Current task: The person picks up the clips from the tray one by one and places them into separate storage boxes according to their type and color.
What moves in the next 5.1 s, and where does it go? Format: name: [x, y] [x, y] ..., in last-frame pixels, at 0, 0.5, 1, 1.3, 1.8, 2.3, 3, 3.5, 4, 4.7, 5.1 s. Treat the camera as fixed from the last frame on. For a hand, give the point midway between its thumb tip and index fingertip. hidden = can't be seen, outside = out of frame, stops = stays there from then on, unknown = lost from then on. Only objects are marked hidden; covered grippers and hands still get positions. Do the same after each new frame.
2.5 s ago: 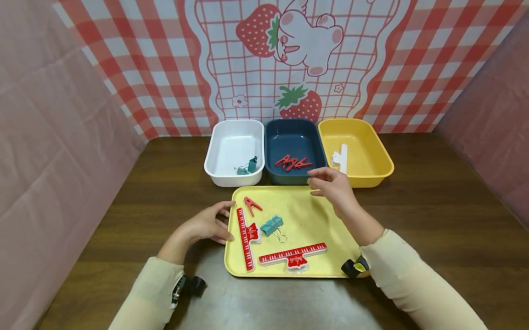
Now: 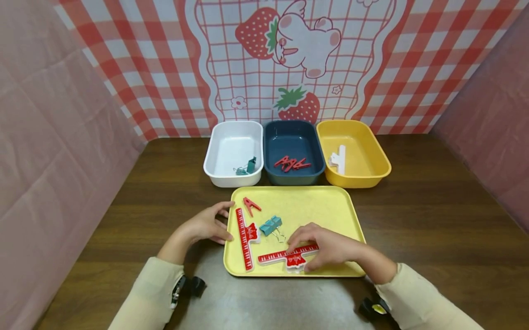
red and white piano-key clip: [293, 254] [292, 253] [289, 251] [288, 246] [292, 241] [298, 236] [306, 229] [311, 223] [319, 212] [332, 196] [341, 184]
right hand: [299, 260] [297, 259] [294, 251] [296, 243] [301, 234] [308, 227] [317, 222] [324, 214] [330, 206] [344, 191] [353, 183]

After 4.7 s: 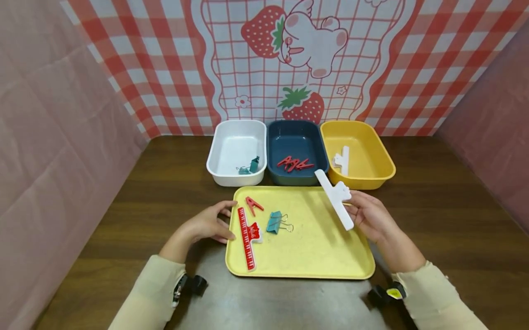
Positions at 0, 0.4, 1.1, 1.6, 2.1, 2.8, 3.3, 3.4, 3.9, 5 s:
red and white piano-key clip: [336, 197] [345, 186] [355, 177] [361, 170] [364, 165] [365, 158] [368, 153] [369, 153] [355, 163] [355, 163]
right hand: [348, 193] [358, 185] unknown

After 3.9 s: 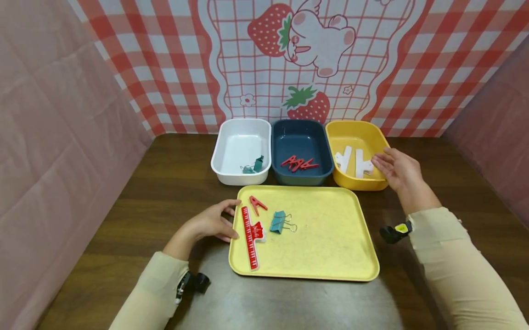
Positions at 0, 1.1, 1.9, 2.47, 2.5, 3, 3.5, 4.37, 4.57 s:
right hand: [388, 146] [383, 158] [371, 166] [363, 171] [363, 171] [353, 177] [342, 179] [327, 181] [324, 182]

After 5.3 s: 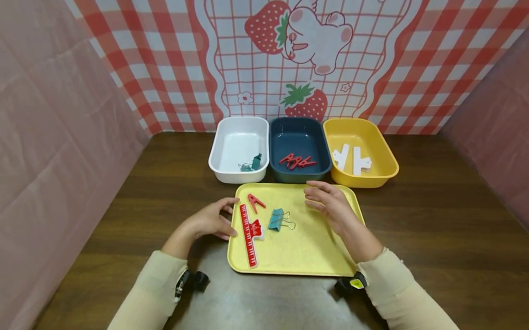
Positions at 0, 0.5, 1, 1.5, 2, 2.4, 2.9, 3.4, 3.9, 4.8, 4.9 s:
large teal binder clip: [278, 219] [278, 219] [278, 219] [277, 220] [278, 218] [281, 218] [278, 211] [275, 202] [270, 195] [261, 183] [260, 181]
right hand: [311, 185] [300, 195] [290, 207] [287, 214] [288, 212] [292, 208] [290, 201] [287, 194] [283, 186] [273, 174] [272, 172]

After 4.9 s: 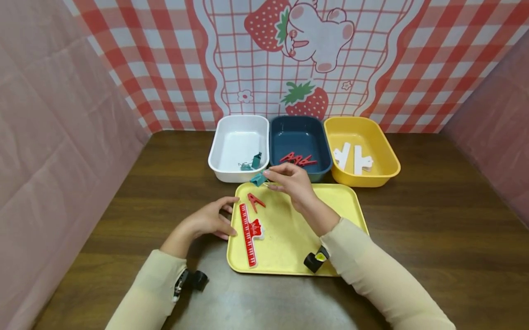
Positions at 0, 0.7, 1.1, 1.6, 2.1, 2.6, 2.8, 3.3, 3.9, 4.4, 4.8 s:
large teal binder clip: [260, 181] [254, 170] [251, 166] [248, 162] [248, 159] [232, 154] stops
right hand: [272, 171] [266, 162] [263, 158] [258, 151] [256, 147] [255, 144] [257, 143] [263, 145] [264, 155] [264, 165] [265, 175]

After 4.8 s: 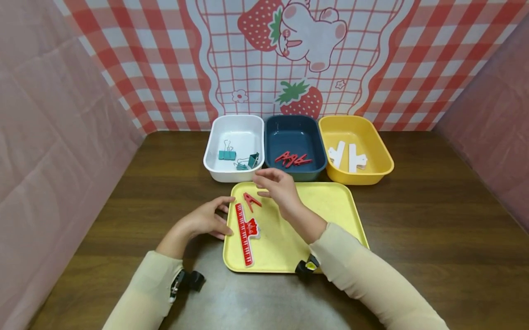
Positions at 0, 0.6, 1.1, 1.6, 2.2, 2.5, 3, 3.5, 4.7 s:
red and white piano-key clip: [246, 233] [246, 233] [246, 233] [246, 233] [243, 230] [243, 228] [245, 226] [248, 224] [266, 221]
right hand: [260, 175] [259, 191] [254, 216] [254, 231] [253, 231] [252, 228] [255, 226] [258, 225] [275, 222]

